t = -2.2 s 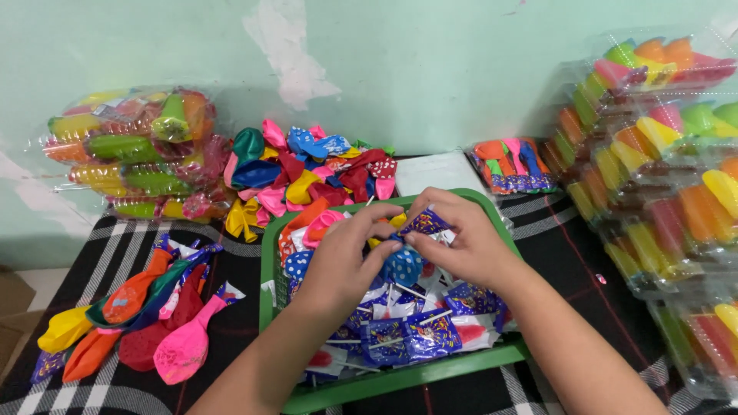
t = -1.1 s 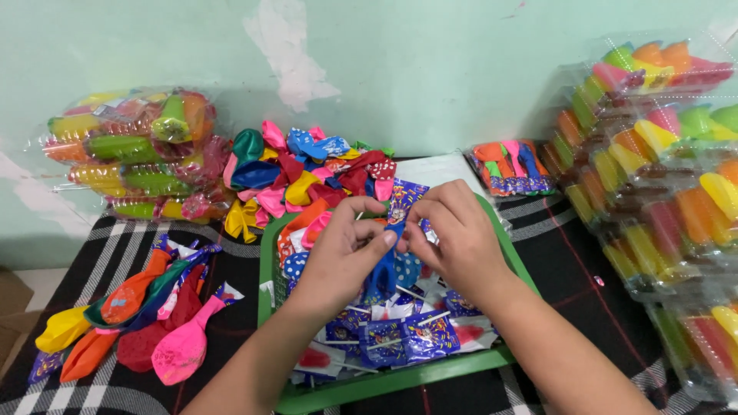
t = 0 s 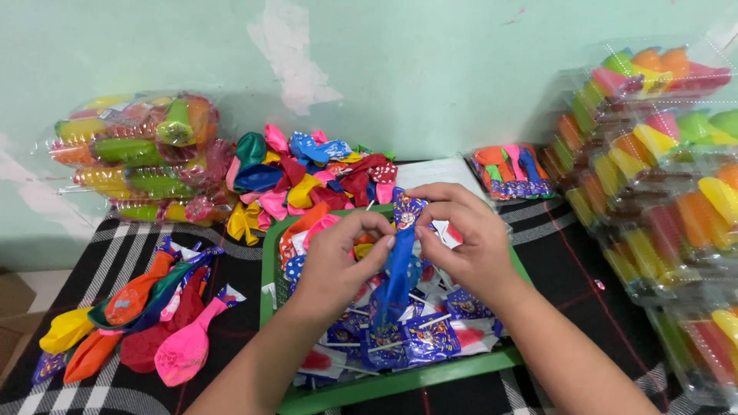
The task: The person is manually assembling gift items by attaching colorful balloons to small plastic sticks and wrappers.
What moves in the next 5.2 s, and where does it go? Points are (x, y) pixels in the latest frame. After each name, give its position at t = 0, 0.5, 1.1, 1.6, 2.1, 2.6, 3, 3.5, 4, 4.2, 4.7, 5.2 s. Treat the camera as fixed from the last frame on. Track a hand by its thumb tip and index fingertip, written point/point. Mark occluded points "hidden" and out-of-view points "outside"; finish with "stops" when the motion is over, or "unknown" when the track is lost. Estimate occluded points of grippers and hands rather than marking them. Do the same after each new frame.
blue printed balloon with lollipop: (399, 259) (397, 260) (375, 231) (262, 277) (153, 322) stops
light blue polka-dot balloon: (414, 272) (414, 272) (414, 272) (414, 272) (393, 263) (378, 248) (382, 275) (398, 278) stops
purple-wrapped lollipop: hidden hidden hidden hidden hidden hidden hidden (395, 219) (369, 234) (368, 235) (371, 238) (380, 233)
yellow balloon: (363, 248) (363, 248) (363, 248) (363, 248) (363, 248) (363, 248) (392, 234) (402, 182) stops
left hand: (394, 242)/(393, 233) (379, 234)/(384, 228) (380, 230)/(370, 189) (158, 228)/(136, 223) (376, 277)/(375, 266) (374, 232)/(381, 247) (379, 251)/(380, 258) (386, 240)/(390, 261) (386, 248)/(384, 254) (386, 250)/(386, 250) (384, 252)/(387, 245) (365, 233)/(394, 236)
right hand: (414, 225)/(418, 226) (408, 232)/(412, 233) (418, 219)/(426, 184) (427, 207)/(422, 205) (413, 267)/(414, 255) (393, 266)/(389, 255) (406, 261)/(414, 257) (404, 236)/(408, 232) (396, 246)/(395, 223) (391, 247)/(393, 242) (392, 248)/(396, 252) (391, 235)/(397, 231)

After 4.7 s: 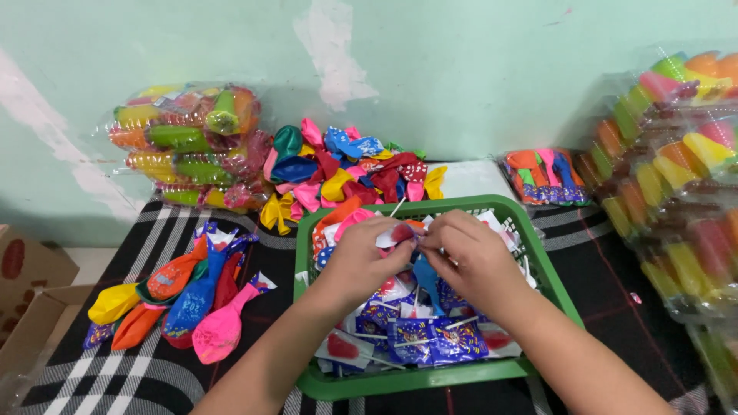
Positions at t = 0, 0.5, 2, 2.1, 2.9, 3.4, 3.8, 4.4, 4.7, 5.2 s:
light blue polka-dot balloon: (427, 277) (427, 277) (399, 261) (396, 262) (406, 268) (405, 268) (405, 283) (418, 279) (420, 281) (420, 291)
purple-wrapped lollipop: (401, 234) (410, 229) (509, 183) (506, 188) (446, 222) (429, 209) (438, 213) (435, 214) (435, 216) (432, 222)
left hand: (414, 248)/(416, 242) (396, 227)/(422, 234) (407, 242)/(419, 225) (407, 240)/(420, 226) (420, 249)/(420, 235) (417, 243)/(415, 238) (416, 252)/(417, 251) (417, 240)/(420, 227) (420, 244)/(419, 234) (415, 246)/(417, 242)
right hand: (421, 245)/(425, 249) (421, 231)/(428, 228) (485, 199)/(489, 194) (479, 205)/(484, 200) (428, 241)/(444, 234) (423, 238)/(427, 232) (435, 231)/(438, 231) (435, 229)/(440, 232) (435, 234)/(442, 236) (437, 239)/(443, 241)

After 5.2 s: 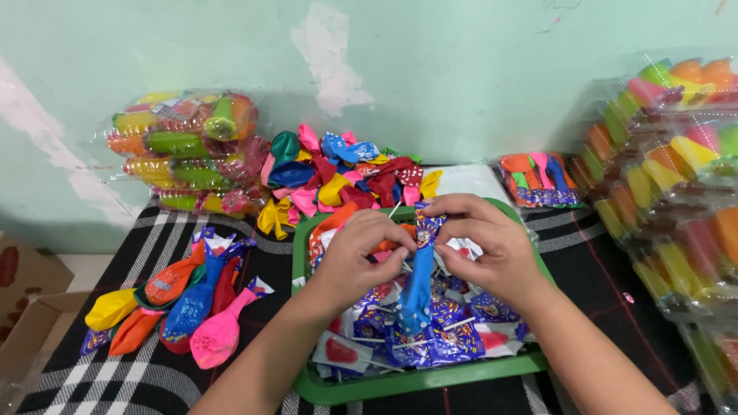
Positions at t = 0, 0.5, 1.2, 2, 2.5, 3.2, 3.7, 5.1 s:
light blue polka-dot balloon: (416, 294) (416, 296) (420, 293) (415, 301) (366, 249) (181, 275) stops
purple-wrapped lollipop: (428, 226) (428, 230) (431, 227) (423, 235) (390, 194) hidden hidden hidden
orange balloon: (383, 241) (383, 241) (383, 241) (383, 241) (383, 241) (383, 241) (395, 240) (402, 235)
purple-wrapped lollipop: hidden hidden hidden hidden hidden hidden (428, 276) (431, 248)
left hand: (411, 250)/(413, 246) (416, 257)/(412, 250) (416, 252)/(414, 244) (410, 248)/(411, 240) (375, 223)/(378, 210) (360, 239)/(364, 229) (398, 257)/(401, 237) (415, 266)/(412, 259)
right hand: (433, 243)/(438, 244) (431, 250)/(437, 248) (433, 247)/(439, 246) (428, 249)/(434, 257) (443, 235)/(440, 230) (418, 271)/(414, 248) (424, 276)/(428, 264) (416, 257)/(413, 242)

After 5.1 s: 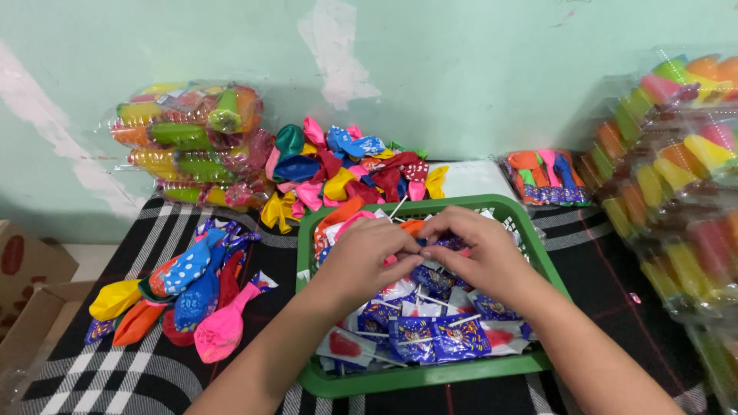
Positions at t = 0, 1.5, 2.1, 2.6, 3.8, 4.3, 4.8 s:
orange balloon: (411, 228) (408, 242) (411, 232) (418, 240) (403, 285) (417, 302) (419, 310)
purple-wrapped lollipop: (438, 243) (504, 193) (478, 213) (445, 244) (437, 213) (435, 219) (428, 235)
left hand: (421, 260)/(418, 254) (400, 250)/(420, 226) (412, 240)/(415, 230) (415, 239)/(421, 237) (426, 247)/(429, 255) (420, 242)/(421, 231) (416, 246)/(413, 243)
right hand: (422, 251)/(420, 237) (485, 201)/(486, 202) (462, 219)/(468, 216) (432, 248)/(433, 238) (446, 226)/(450, 228) (443, 232)/(448, 236) (438, 248)/(444, 254)

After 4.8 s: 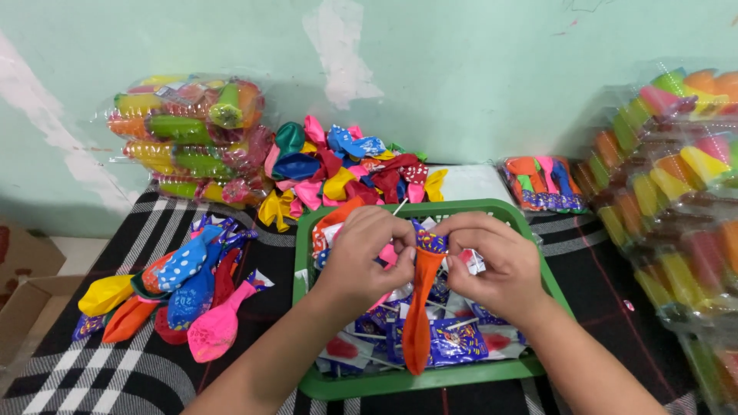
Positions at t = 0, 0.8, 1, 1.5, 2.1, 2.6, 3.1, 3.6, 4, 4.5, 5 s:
orange balloon: (419, 314) (414, 253) (390, 232) (240, 271) (288, 299) stops
purple-wrapped lollipop: (430, 239) (438, 235) (413, 211) (247, 240) (289, 276) stops
dark blue balloon: (419, 251) (419, 251) (419, 251) (419, 251) (419, 251) (424, 243) (411, 264) (428, 284) stops
purple-wrapped lollipop: hidden hidden hidden hidden hidden hidden (421, 237) (421, 245) (413, 247) (410, 255) (420, 246)
pink balloon: (389, 282) (389, 282) (389, 282) (389, 282) (385, 283) (403, 250) (395, 291) stops
left hand: (417, 249)/(414, 246) (429, 257)/(425, 251) (398, 232)/(402, 213) (240, 220)/(215, 232) (391, 276)/(396, 257) (383, 236)/(387, 230) (372, 237)/(394, 237) (401, 247)/(412, 255) (409, 263)/(415, 248) (407, 251)/(410, 248) (411, 267)/(416, 250)
right hand: (439, 252)/(445, 258) (430, 240)/(443, 248) (447, 219)/(442, 211) (435, 237)/(427, 235) (447, 244)/(437, 239) (437, 240)/(426, 238) (446, 240)/(431, 235) (437, 244)/(423, 254) (418, 263)/(416, 263) (420, 256)/(417, 254) (420, 272)/(412, 260)

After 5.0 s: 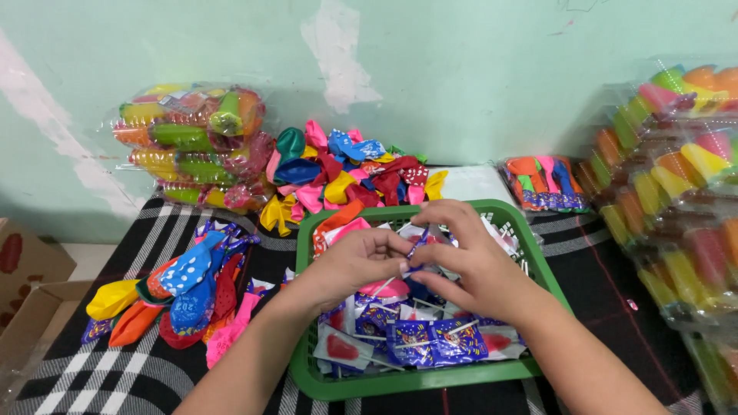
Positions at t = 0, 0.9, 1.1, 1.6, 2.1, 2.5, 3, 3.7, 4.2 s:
dark blue balloon: (420, 286) (420, 286) (420, 286) (417, 274) (365, 261) (391, 237) (402, 252) (411, 250) (402, 256)
purple-wrapped lollipop: (417, 246) (439, 270) (445, 239) (491, 195) (497, 194) (488, 207) (446, 239) (449, 243) (440, 243)
left hand: (409, 267)/(415, 250) (415, 271)/(420, 228) (403, 255)/(405, 226) (400, 254)/(400, 249) (381, 222)/(382, 211) (407, 248)/(406, 219) (419, 256)/(421, 240) (420, 256)/(421, 247) (422, 261)/(424, 245)
right hand: (417, 271)/(409, 260) (424, 281)/(415, 260) (432, 256)/(433, 248) (471, 209)/(471, 207) (477, 207)/(477, 204) (464, 219)/(467, 213) (432, 251)/(442, 245) (429, 251)/(440, 241) (427, 253)/(437, 247)

